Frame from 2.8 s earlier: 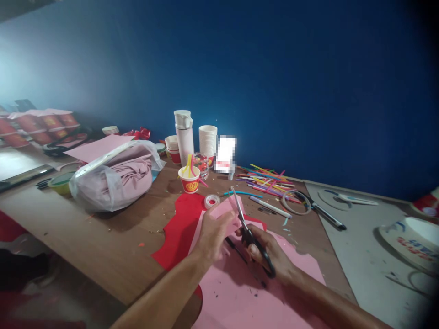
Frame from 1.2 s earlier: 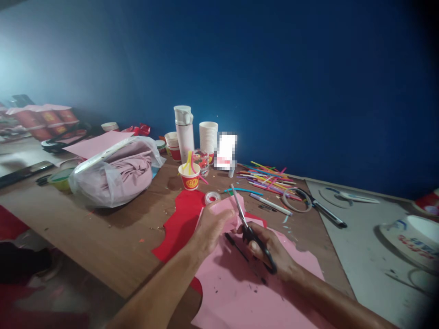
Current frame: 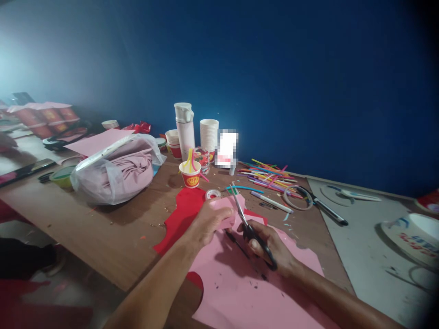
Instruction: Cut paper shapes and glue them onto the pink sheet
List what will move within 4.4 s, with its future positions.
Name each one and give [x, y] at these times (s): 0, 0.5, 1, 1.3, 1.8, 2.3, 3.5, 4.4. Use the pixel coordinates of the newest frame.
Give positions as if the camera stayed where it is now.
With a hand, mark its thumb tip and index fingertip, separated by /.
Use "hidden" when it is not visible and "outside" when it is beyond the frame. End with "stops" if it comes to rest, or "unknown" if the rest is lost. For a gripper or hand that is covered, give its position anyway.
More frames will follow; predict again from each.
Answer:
right hand: [251, 242]/[240, 236] [249, 242]/[239, 236] [250, 243]/[242, 239] stops

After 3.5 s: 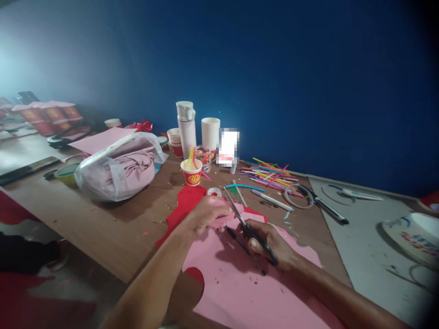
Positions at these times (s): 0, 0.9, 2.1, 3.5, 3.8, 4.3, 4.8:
black-handled scissors: [250, 230] [250, 228] [250, 228] [250, 228] [251, 226] [257, 209] [269, 203]
small pink paper cutout: [222, 208] [223, 209] [223, 209] [221, 211] [221, 210] [236, 229] [243, 217]
left hand: [235, 210]/[233, 212] [235, 208]/[232, 213] [235, 210]/[230, 217] [232, 213]/[229, 217] [235, 213]/[227, 217] [247, 239]/[245, 233] [241, 213]/[242, 210]
right hand: [251, 242]/[244, 241] [250, 239]/[244, 238] [251, 240]/[242, 238] [252, 242]/[252, 245] [250, 236]/[246, 235] [249, 228]/[249, 210] [257, 219]/[257, 205]

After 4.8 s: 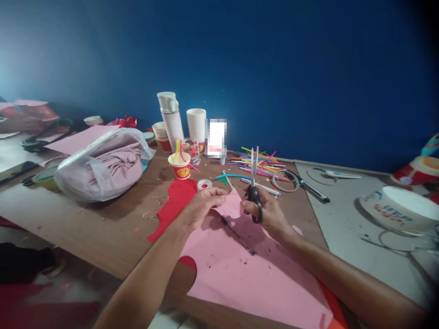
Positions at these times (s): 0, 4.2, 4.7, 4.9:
small pink paper cutout: [230, 205] [208, 195] stops
left hand: [228, 201]/[229, 198] [213, 198]/[218, 201] [214, 197]/[216, 201] [216, 196]/[217, 199]

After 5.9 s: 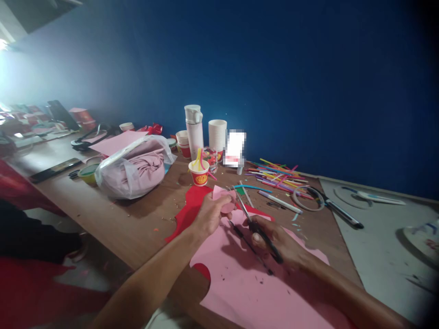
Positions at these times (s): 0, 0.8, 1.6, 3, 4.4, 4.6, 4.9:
small pink paper cutout: [224, 198] [230, 204] [231, 206] [229, 206] stops
left hand: [234, 197]/[233, 198] [239, 200]/[240, 201] [242, 202]/[242, 205] [239, 203]/[239, 202] [240, 208]/[235, 208] stops
right hand: [253, 235]/[248, 235] [251, 231]/[246, 232] [249, 231]/[245, 231] [251, 231]/[254, 236] [251, 233]/[254, 241] [251, 236]/[253, 241] [251, 235]/[259, 248]

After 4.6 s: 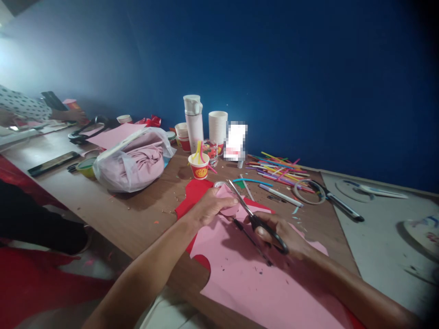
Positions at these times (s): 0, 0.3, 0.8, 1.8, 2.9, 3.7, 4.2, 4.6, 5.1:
black-handled scissors: [256, 220] [255, 220] [256, 221] [257, 221] [272, 204] [275, 205] [279, 201] [272, 203] [255, 219]
small pink paper cutout: [228, 200] [228, 201] [228, 201] [228, 202] [248, 221] [250, 221] [252, 214] [244, 205] [227, 190]
left hand: [240, 201]/[235, 200] [240, 202]/[237, 203] [238, 203]/[235, 201] [239, 204]/[235, 203] [258, 216]/[248, 229] [251, 204]/[245, 215] [265, 214]/[260, 216] [250, 199]/[247, 203] [232, 186]/[232, 189]
right hand: [251, 229]/[253, 233] [252, 228]/[260, 240] [251, 227]/[257, 238] [253, 227]/[253, 235] [260, 217]/[262, 203] [260, 212]/[263, 204] [264, 212]/[268, 199] [261, 211]/[261, 203] [252, 227]/[248, 226]

